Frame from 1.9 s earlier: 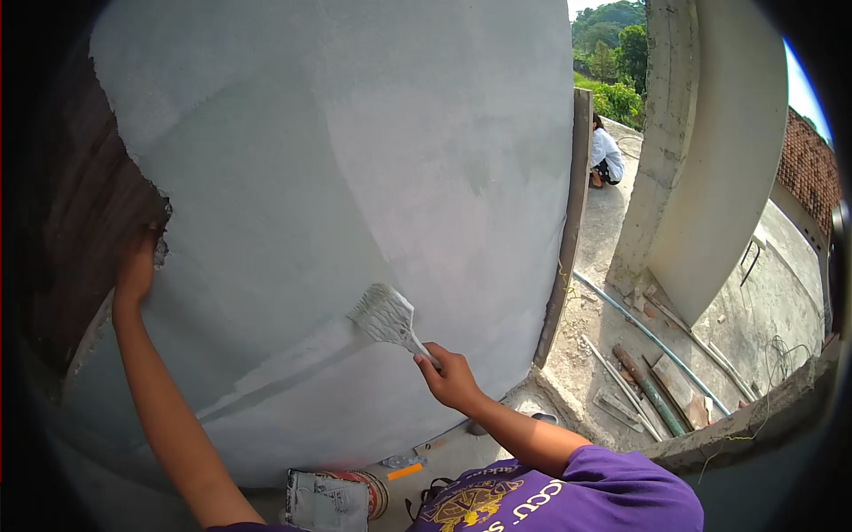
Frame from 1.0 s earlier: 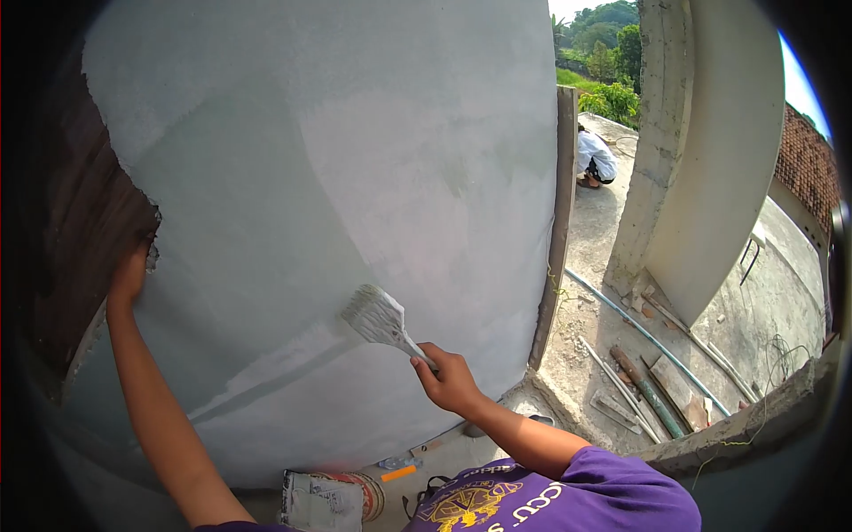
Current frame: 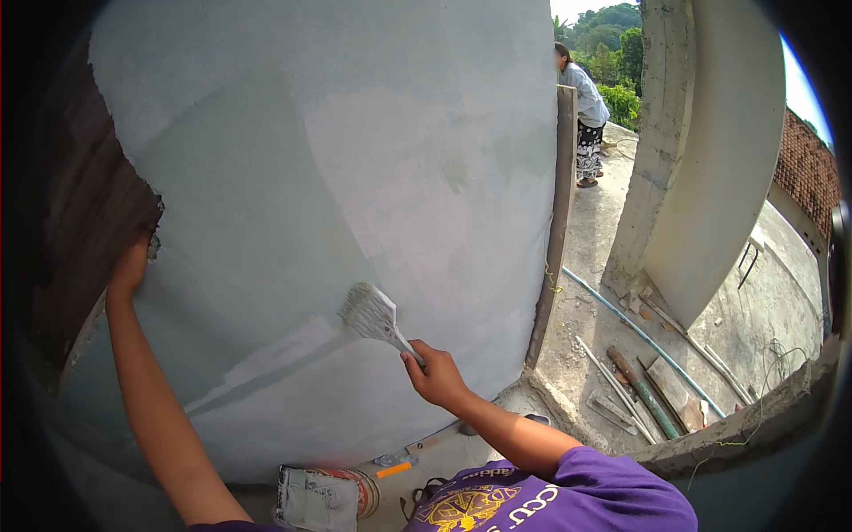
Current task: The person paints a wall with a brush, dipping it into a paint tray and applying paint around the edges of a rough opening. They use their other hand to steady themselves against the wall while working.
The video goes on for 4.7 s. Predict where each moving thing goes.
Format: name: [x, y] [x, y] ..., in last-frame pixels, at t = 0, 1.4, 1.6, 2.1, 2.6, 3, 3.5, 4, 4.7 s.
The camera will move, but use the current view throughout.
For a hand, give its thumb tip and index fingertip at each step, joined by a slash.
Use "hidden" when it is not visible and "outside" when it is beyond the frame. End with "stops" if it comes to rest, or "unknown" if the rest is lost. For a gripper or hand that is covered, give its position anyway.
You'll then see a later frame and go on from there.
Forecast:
wide paint brush: [378, 319] [343, 320] [357, 346] [352, 346] [342, 352] [324, 334] [328, 337] [334, 340] [334, 330]
left hand: [147, 226]/[146, 220] [145, 229]/[148, 229] [120, 241]/[123, 237] [121, 257]/[126, 261] [124, 254]/[133, 249] stops
right hand: [406, 355]/[407, 352] [370, 365]/[368, 351] [384, 387]/[383, 373] [374, 390]/[374, 376] [362, 398]/[364, 383] [343, 385]/[346, 369] [344, 391]/[349, 377] [349, 393]/[355, 383] [348, 382]/[354, 372]

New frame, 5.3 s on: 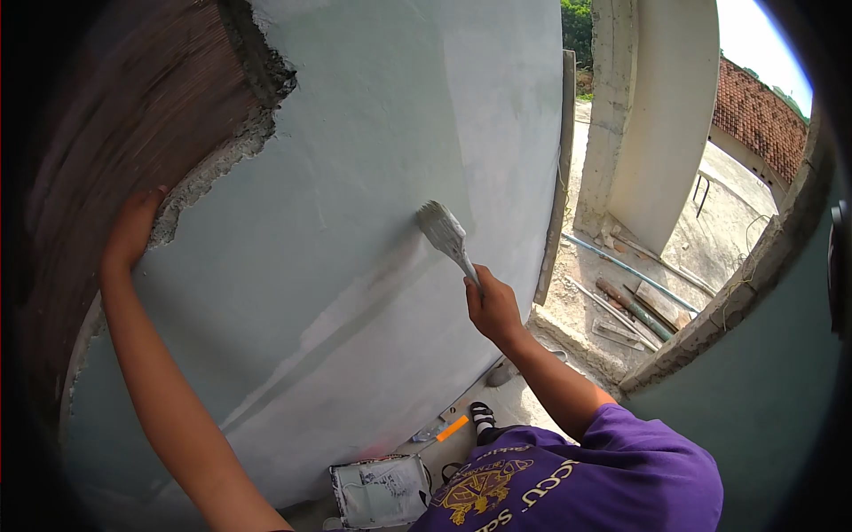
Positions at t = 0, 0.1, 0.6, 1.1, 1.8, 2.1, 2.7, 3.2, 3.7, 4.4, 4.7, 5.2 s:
wide paint brush: [447, 237] [450, 259] [446, 237] [451, 237] [453, 238] [453, 271] [450, 267] [453, 255] [450, 236] [457, 237] [462, 244] [464, 271]
right hand: [469, 284]/[470, 274] [472, 301]/[473, 292] [468, 284]/[470, 273] [473, 283]/[473, 275] [474, 285]/[474, 277] [476, 307]/[476, 302] [475, 306]/[475, 299] [472, 295]/[472, 288] [471, 280]/[471, 272] [477, 266]/[465, 276] [491, 273]/[476, 285] [489, 294]/[477, 308]

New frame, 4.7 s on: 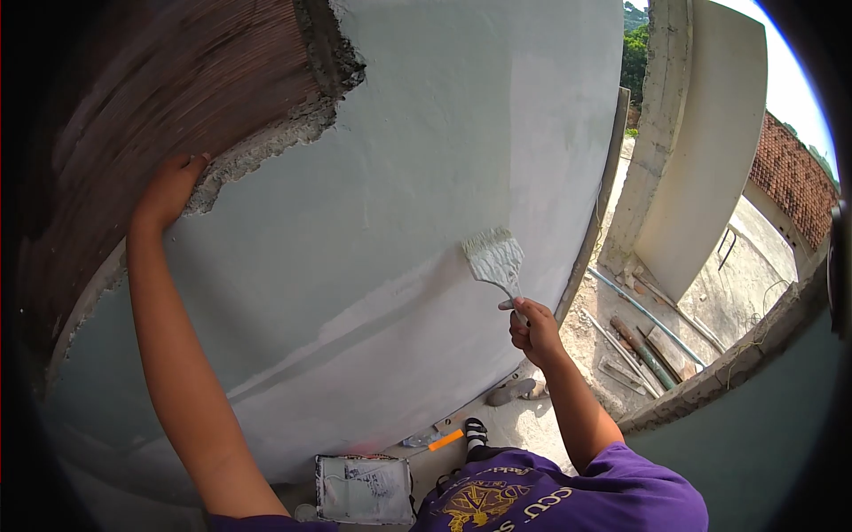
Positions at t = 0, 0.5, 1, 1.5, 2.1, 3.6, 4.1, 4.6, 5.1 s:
wide paint brush: [497, 265] [492, 291] [487, 256] [401, 303] [273, 379] [194, 356] [190, 366] [225, 386] [229, 378]
left hand: [205, 155]/[198, 167] [205, 153]/[194, 165] [206, 154]/[195, 162] [143, 222]/[147, 211] [301, 421]/[303, 408] [221, 398]/[231, 392] [215, 406]/[227, 401] [246, 422]/[256, 417] [250, 414]/[262, 411]
right hand: [520, 299]/[503, 308] [513, 318]/[499, 329] [508, 286]/[492, 299] [431, 347]/[418, 353] [307, 428]/[305, 420] [453, 383]/[455, 381] [446, 377]/[449, 376] [454, 380]/[458, 378] [454, 382]/[458, 381]

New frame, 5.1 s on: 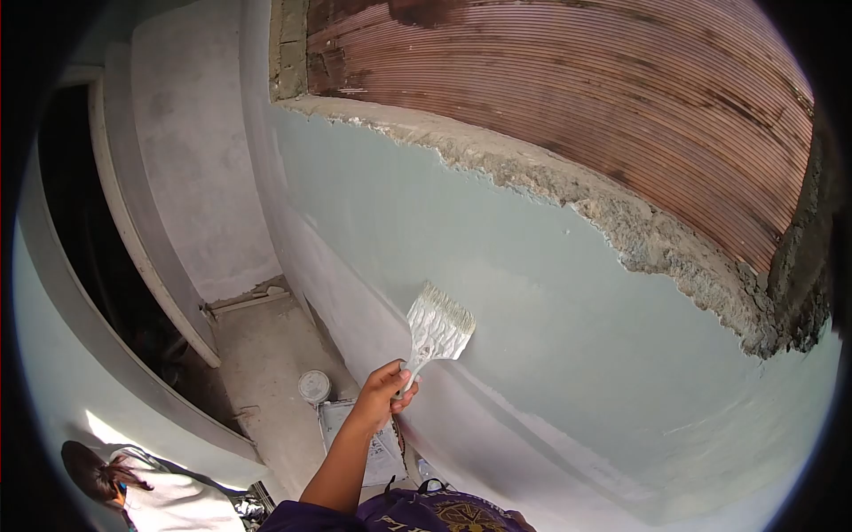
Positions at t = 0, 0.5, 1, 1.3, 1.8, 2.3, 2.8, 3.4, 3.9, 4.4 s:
wide paint brush: [435, 332] [439, 285] [415, 312] [433, 296] [407, 318] [438, 331] [442, 308] [450, 368] [431, 395] [444, 392]
left hand: [407, 370]/[416, 381] [410, 330]/[421, 344] [384, 357]/[393, 368] [402, 341]/[410, 354] [377, 362]/[384, 374] [405, 372]/[409, 385] [405, 355]/[413, 369] [413, 405]/[410, 420] [403, 429]/[404, 441] [415, 421]/[412, 435]
right hand: [503, 509]/[505, 510] [500, 512]/[502, 514] [489, 516]/[491, 518] [486, 520]/[487, 522] [468, 492]/[462, 492] [741, 187]/[748, 209] [693, 222]/[710, 242] [702, 232]/[703, 238] [702, 231]/[706, 233] [701, 233]/[701, 228]

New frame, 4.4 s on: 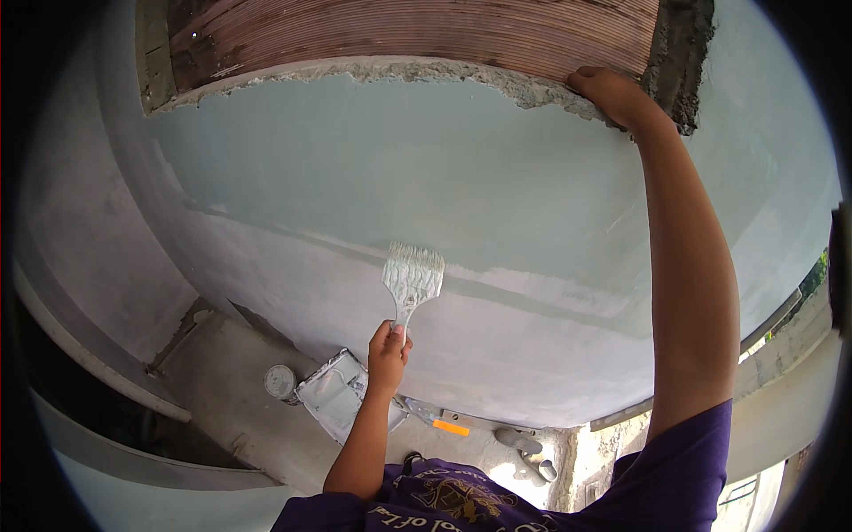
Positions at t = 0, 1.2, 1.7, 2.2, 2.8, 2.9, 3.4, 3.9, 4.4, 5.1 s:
wide paint brush: [411, 283] [428, 284] [437, 262] [425, 262] [409, 275] [413, 259] [400, 282] [362, 341] [331, 409] [328, 403]
left hand: [400, 322]/[404, 337] [416, 324]/[418, 340] [423, 306]/[427, 322] [410, 309]/[413, 323] [399, 319]/[404, 330] [403, 306]/[408, 319] [392, 324]/[396, 336] [360, 371]/[362, 382] [342, 421]/[349, 425] [337, 411]/[343, 412]
right hand: [571, 80]/[571, 81] [574, 81]/[572, 84] [573, 81]/[572, 83] [575, 83]/[573, 82] [571, 82]/[572, 83] [573, 79]/[576, 88] [575, 81]/[576, 84] [569, 72]/[566, 83] [559, 71]/[579, 59] [411, 403]/[405, 404]

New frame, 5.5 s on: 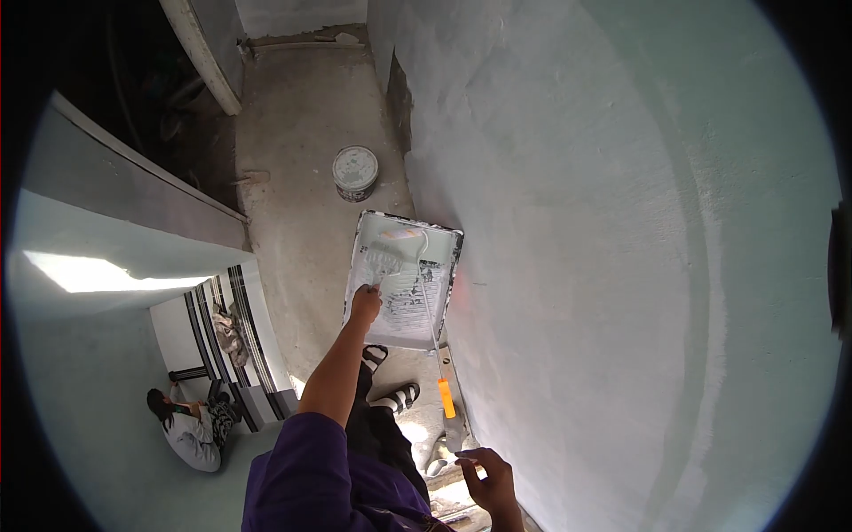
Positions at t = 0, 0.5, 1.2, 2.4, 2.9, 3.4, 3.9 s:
wide paint brush: [381, 265] [383, 257] [386, 301] outside outside outside outside
left hand: [377, 284]/[379, 295] [377, 278]/[376, 285] [367, 339]/[365, 349] outside unknown
right hand: [464, 460]/[462, 455] [449, 472]/[451, 464] [464, 478]/[468, 469] outside outside outside outside

